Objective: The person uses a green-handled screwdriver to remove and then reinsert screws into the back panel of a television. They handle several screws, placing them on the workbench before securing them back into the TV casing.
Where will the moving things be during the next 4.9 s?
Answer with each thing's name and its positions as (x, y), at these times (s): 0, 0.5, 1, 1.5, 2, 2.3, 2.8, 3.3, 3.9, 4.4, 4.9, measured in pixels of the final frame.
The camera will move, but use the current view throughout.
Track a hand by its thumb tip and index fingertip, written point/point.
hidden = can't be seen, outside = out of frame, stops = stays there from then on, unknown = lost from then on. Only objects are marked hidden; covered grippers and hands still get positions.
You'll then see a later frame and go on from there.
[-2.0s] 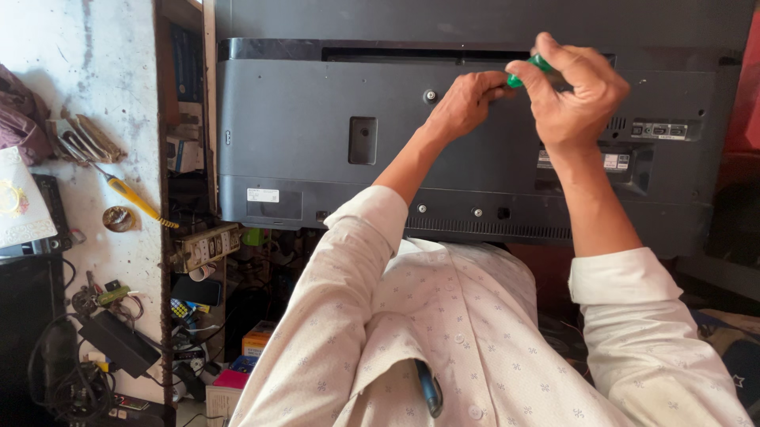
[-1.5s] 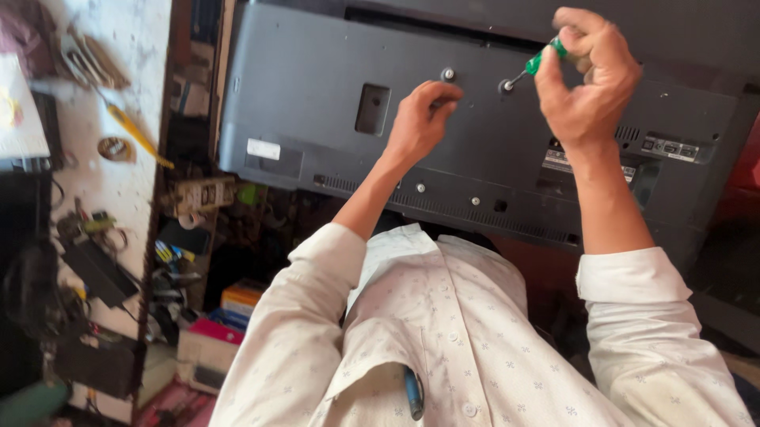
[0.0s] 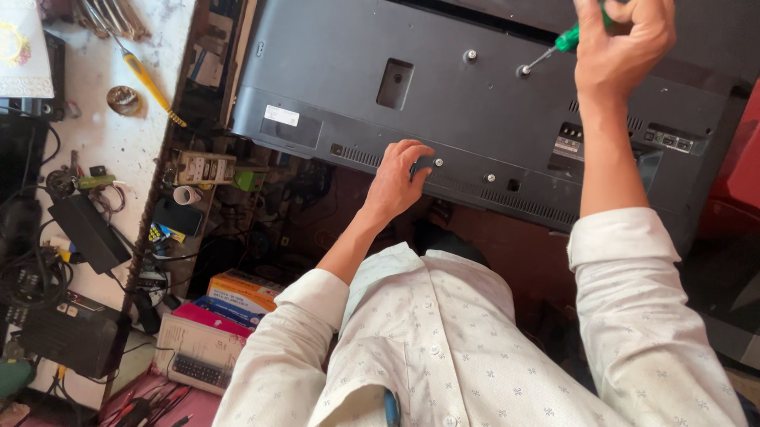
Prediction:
green-handled screwdriver: (568, 40) (545, 41) (522, 60) (506, 168) (501, 173) (495, 175) (502, 163) (499, 189) (508, 184) (517, 196) (531, 175)
silver screw with white spacer: (525, 70) (505, 77) (502, 103) stops
silver screw with white spacer: (490, 178) (490, 178) (490, 178) (468, 184) (453, 187) (455, 187) hidden hidden hidden hidden hidden
left hand: (427, 172)/(430, 152) (428, 169)/(431, 151) (436, 175)/(445, 140) (448, 189)/(482, 164) (456, 188)/(483, 163) (492, 181)/(485, 165) (482, 175)/(488, 161) (478, 185)/(498, 177) (486, 183)/(500, 179) (487, 193)/(505, 187) (507, 197)/(504, 179)
right hand: outside/(611, 23) (562, 7)/(589, 29) (540, 45)/(556, 47) (522, 155)/(542, 167) (506, 164)/(533, 172) (491, 161)/(530, 170) (484, 162)/(500, 157) (508, 181)/(526, 163) (496, 190)/(515, 169) (507, 200)/(555, 180) (548, 182)/(545, 183)

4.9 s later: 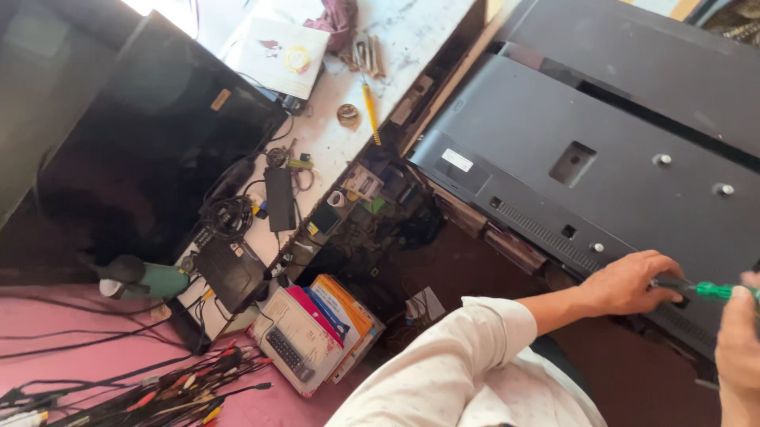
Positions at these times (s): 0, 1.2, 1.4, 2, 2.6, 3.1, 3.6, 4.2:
green-handled screwdriver: (709, 289) (704, 276) (668, 254) (651, 252) (659, 258) (654, 258) (646, 247) (636, 239)
silver screw with white spacer: (597, 248) (597, 248) (597, 248) (616, 247) hidden hidden hidden (597, 240)
left hand: (679, 300)/(677, 281) (594, 267)/(616, 240) (594, 266)/(615, 243) (602, 270)/(616, 247) (621, 268)/(635, 253) (614, 267)/(629, 250) (604, 256)/(627, 249) (579, 251)/(587, 237)
right hand: (732, 303)/(726, 304) (702, 270)/(758, 275) (667, 256)/(717, 258) (640, 253)/(683, 239) (631, 253)/(660, 248) (628, 246)/(647, 251) (661, 245)/(686, 233) (633, 239)/(658, 247)

